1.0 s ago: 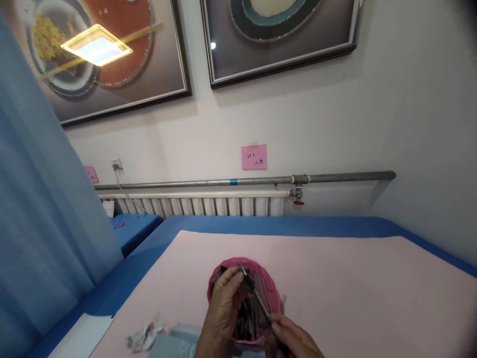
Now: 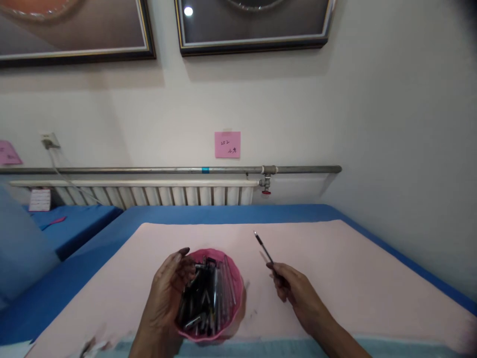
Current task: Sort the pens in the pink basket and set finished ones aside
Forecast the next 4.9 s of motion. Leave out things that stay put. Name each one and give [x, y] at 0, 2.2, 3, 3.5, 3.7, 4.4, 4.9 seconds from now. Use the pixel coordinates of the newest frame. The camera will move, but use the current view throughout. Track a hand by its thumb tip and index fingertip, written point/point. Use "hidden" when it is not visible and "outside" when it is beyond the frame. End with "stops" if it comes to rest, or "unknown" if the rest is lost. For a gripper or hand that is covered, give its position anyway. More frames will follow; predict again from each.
clear pen with black cap: [269, 257] [215, 305] [272, 249] [270, 254] stops
left hand: [182, 253]/[186, 250] [202, 274]/[201, 269] [189, 269]/[191, 268] [205, 282]/[203, 287] [206, 285]/[203, 288] [201, 296]/[204, 296] [200, 278]/[194, 279]
right hand: [274, 264]/[268, 268] [237, 346]/[232, 352] [279, 260]/[278, 263] [262, 271]/[258, 273] [243, 280]/[237, 285] [225, 286]/[227, 294] [228, 287]/[225, 294]

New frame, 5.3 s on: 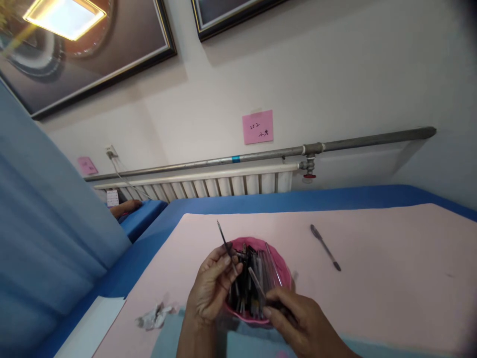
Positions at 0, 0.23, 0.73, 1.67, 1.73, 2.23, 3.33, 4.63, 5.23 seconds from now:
clear pen barrel: [260, 289] [256, 291] [256, 292] [278, 271] [283, 269] [296, 263] [294, 262] stops
thin black ink refill: [226, 245] [225, 246] [225, 246] [276, 261] [281, 259] [298, 256] [295, 256] stops
left hand: [233, 257]/[229, 247] [233, 254]/[229, 252] [233, 254]/[230, 252] [227, 250]/[226, 251] [224, 250]/[223, 252] [223, 260]/[226, 262] [209, 256]/[214, 252] [218, 275]/[225, 269] [217, 275]/[226, 272]
right hand: [265, 306]/[267, 316] [265, 309]/[268, 319] [265, 309]/[266, 319] [278, 279]/[281, 289] [281, 277]/[285, 284] [291, 271]/[297, 279] [290, 270]/[298, 278] [288, 270]/[293, 276] [288, 271]/[292, 276]

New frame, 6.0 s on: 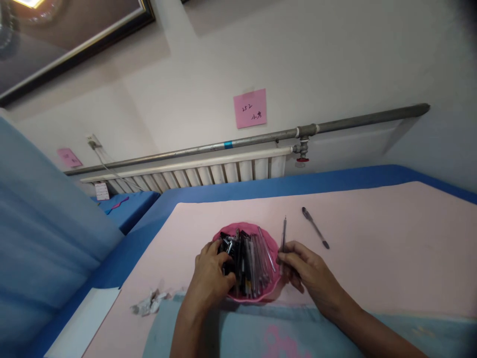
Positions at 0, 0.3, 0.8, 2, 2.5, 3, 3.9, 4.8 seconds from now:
clear pen barrel: [283, 244] [283, 243] [289, 252] [287, 250] [288, 248] [288, 248] [291, 246] [287, 246]
thin black ink refill: [283, 239] [283, 238] [296, 247] [293, 246] [293, 245] [293, 245] hidden hidden
left hand: [228, 275]/[235, 264] [229, 267]/[235, 262] [257, 264]/[253, 263] [265, 263]/[257, 261] [269, 260]/[267, 274] [270, 261]/[262, 267] [225, 240]/[224, 253] [239, 269]/[243, 264]
right hand: [279, 252]/[284, 258] [280, 253]/[284, 258] [279, 258]/[278, 257] [278, 252]/[279, 257] [278, 251]/[280, 256] [279, 251]/[281, 255] [285, 244]/[290, 253] [280, 247]/[286, 255]

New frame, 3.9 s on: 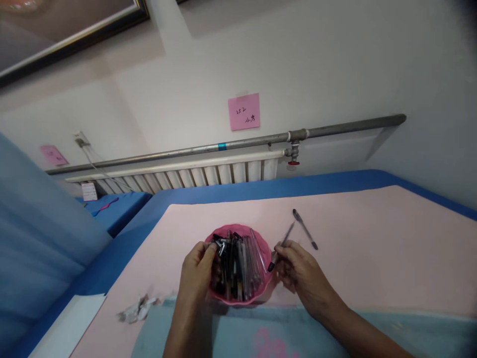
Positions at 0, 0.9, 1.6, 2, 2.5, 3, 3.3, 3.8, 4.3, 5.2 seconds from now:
clear pen barrel: [281, 247] [277, 247] [277, 248] [261, 271] [249, 278] [250, 277] [251, 278] [254, 281] [259, 281] [267, 257]
left hand: [217, 242]/[216, 255] [231, 271]/[234, 266] [231, 252]/[235, 249] [218, 236]/[212, 242] [221, 238]/[218, 242] [226, 240]/[225, 245] [228, 240]/[230, 244] [231, 238]/[232, 247] [242, 242]/[242, 257] [205, 248]/[208, 249]
right hand: [275, 245]/[280, 254] [271, 248]/[276, 256] [270, 248]/[278, 257] [260, 276]/[259, 285] [254, 289]/[249, 297] [253, 289]/[251, 299] [253, 288]/[251, 296] [251, 285]/[253, 297] [255, 277]/[260, 293] [262, 256]/[266, 267]

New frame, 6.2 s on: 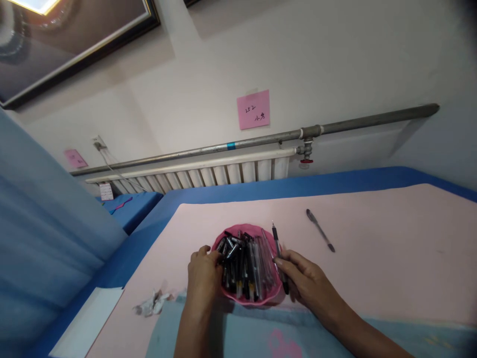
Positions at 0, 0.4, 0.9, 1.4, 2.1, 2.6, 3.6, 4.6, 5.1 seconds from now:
clear pen barrel: [280, 259] [280, 259] [280, 259] [280, 259] [277, 267] [269, 264] [268, 275] [265, 271] [269, 268]
left hand: [215, 265]/[224, 256] [217, 265]/[226, 254] [218, 269]/[231, 258] [218, 264]/[225, 258] [228, 245]/[228, 241] [233, 249]/[235, 245] [236, 251]/[238, 248] [243, 241]/[240, 246] [242, 241]/[243, 243]
right hand: [275, 256]/[280, 270] [276, 257]/[282, 271] [276, 257]/[282, 271] [276, 258]/[280, 271] [276, 272]/[263, 260] [277, 270]/[261, 257] [273, 279]/[265, 280] [268, 277]/[263, 279] [271, 272]/[272, 284]

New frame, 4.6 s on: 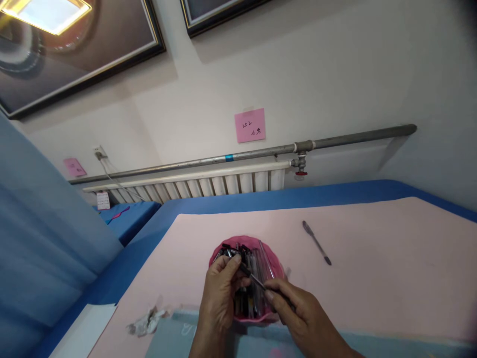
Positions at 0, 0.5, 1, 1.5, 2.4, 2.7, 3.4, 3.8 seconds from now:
left hand: [240, 253]/[237, 258] [239, 253]/[240, 255] [237, 252]/[238, 253] [236, 252]/[238, 249] [239, 253]/[237, 258] stops
right hand: [265, 291]/[260, 293] [268, 286]/[269, 298] [267, 294]/[268, 296] [267, 286]/[268, 301] [268, 292]/[270, 297] [265, 290]/[267, 299] stops

